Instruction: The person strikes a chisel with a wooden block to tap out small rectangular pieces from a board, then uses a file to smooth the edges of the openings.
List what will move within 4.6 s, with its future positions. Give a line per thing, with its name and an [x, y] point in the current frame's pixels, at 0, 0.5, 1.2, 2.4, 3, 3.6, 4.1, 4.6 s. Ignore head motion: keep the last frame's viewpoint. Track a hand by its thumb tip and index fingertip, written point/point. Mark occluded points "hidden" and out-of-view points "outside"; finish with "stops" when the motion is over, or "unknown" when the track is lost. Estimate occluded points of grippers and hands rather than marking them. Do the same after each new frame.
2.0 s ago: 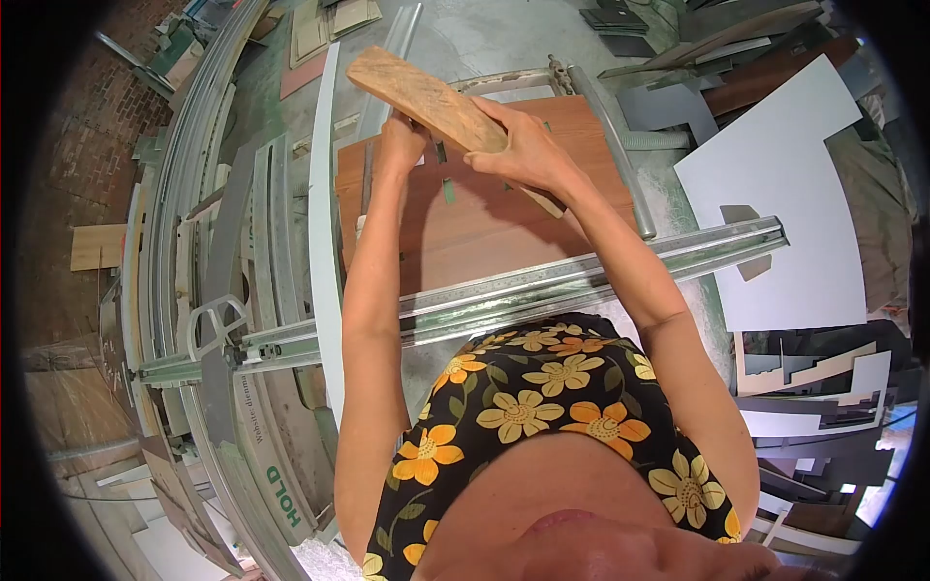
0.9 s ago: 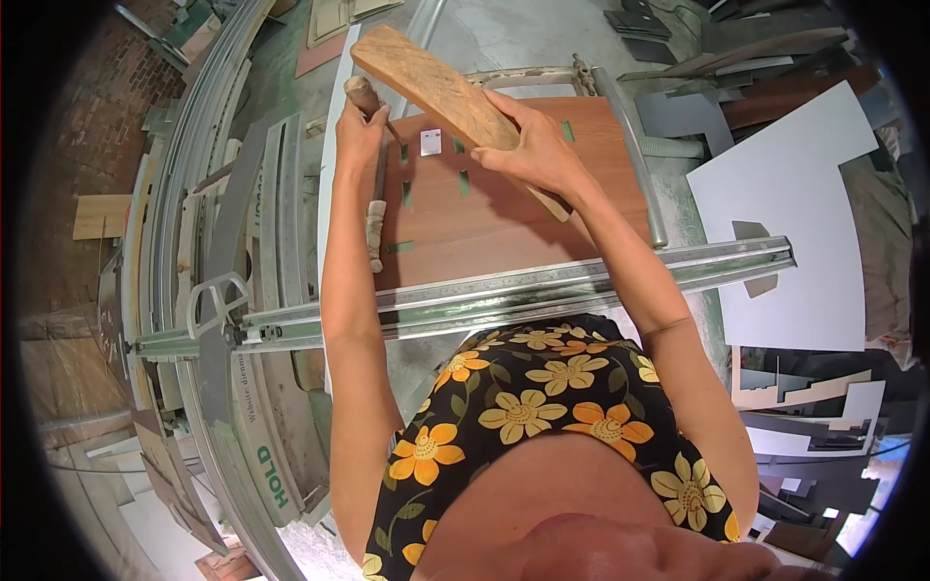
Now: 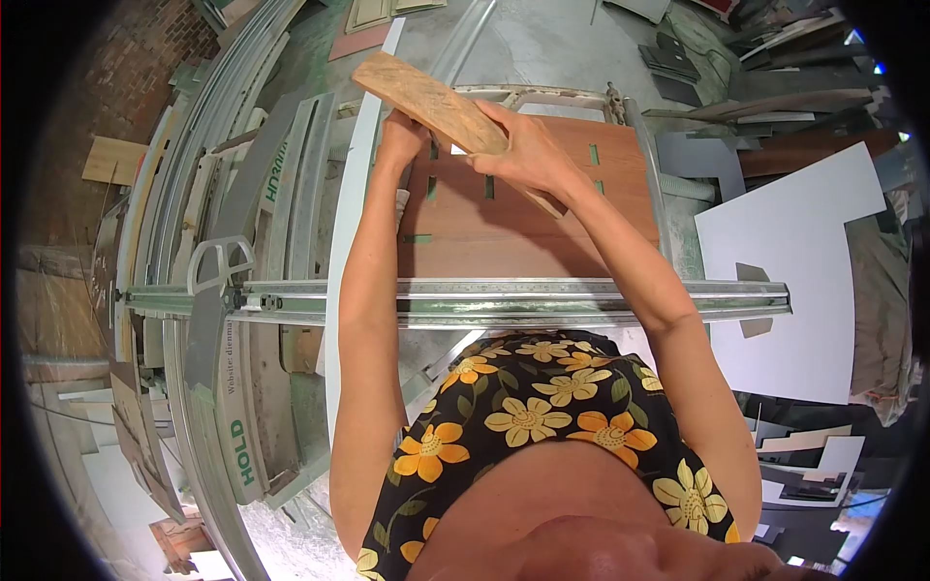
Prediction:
long wooden block: [439, 110] [439, 109] [460, 112] [566, 180] [498, 190] [418, 319] [419, 315] [420, 301]
wooden-handled chisel: hidden hidden hidden [354, 269] [394, 270] [387, 268] [380, 264] [389, 256]
left hand: [429, 115]/[422, 100] [433, 111]/[426, 94] [439, 116]/[430, 102] [372, 254]/[358, 248] [413, 259]/[396, 248] [409, 259]/[391, 248] [396, 254]/[378, 247] [408, 251]/[391, 241]
right hand: [475, 162]/[477, 108] [476, 161]/[479, 104] [494, 167]/[501, 111] [583, 260]/[596, 194] [543, 291]/[545, 205] [504, 353]/[459, 293] [502, 350]/[465, 285] [499, 348]/[466, 279]

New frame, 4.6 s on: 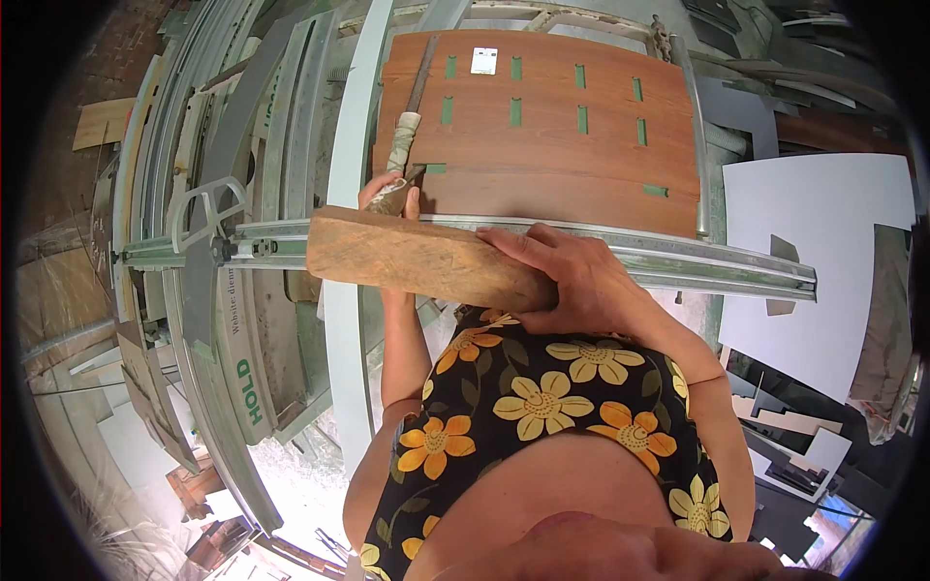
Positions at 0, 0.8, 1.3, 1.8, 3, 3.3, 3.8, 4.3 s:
long wooden block: [430, 259] [487, 160] [446, 160] [437, 200] [538, 93] [547, 97] [513, 99] [472, 142]
wooden-handled chisel: [394, 195] [367, 181] hidden hidden [356, 177] [363, 181] [387, 172] [394, 170]
left hand: [416, 188]/[396, 177] [389, 173]/[375, 165] [406, 167]/[392, 160] [412, 175]/[397, 159] [380, 165]/[365, 154] [392, 173]/[377, 162] [412, 166]/[398, 155] [417, 166]/[405, 156]
right hand: [523, 317]/[489, 233] [568, 284]/[568, 178] [557, 272]/[543, 161] [534, 273]/[506, 181] [596, 238]/[614, 121] [606, 246]/[623, 127] [584, 248]/[594, 130] [544, 233]/[544, 149]

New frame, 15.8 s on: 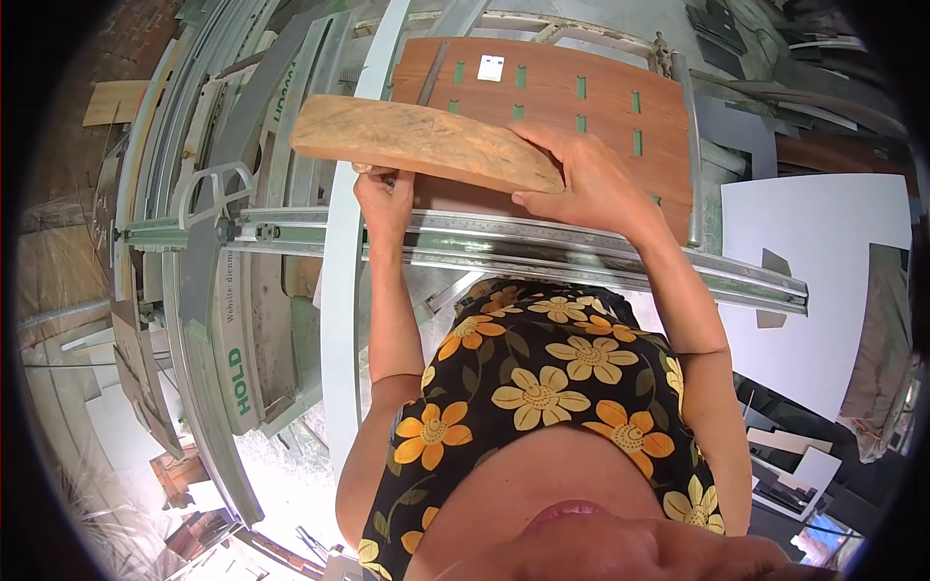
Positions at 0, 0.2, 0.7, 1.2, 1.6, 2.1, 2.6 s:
long wooden block: [429, 144] [438, 146] [450, 147] [455, 144] [455, 152] [457, 165] [577, 111]
left hand: [410, 160]/[401, 157] [413, 162]/[401, 157] [426, 162]/[419, 154] [425, 154]/[417, 146] [432, 155]/[422, 148] [414, 157]/[404, 148] [405, 156]/[385, 150]
right hand: [525, 199]/[514, 132] [539, 203]/[530, 133] [554, 208]/[542, 137] [555, 209]/[548, 138] [552, 213]/[542, 144] [550, 225]/[543, 159] [616, 192]/[635, 145]

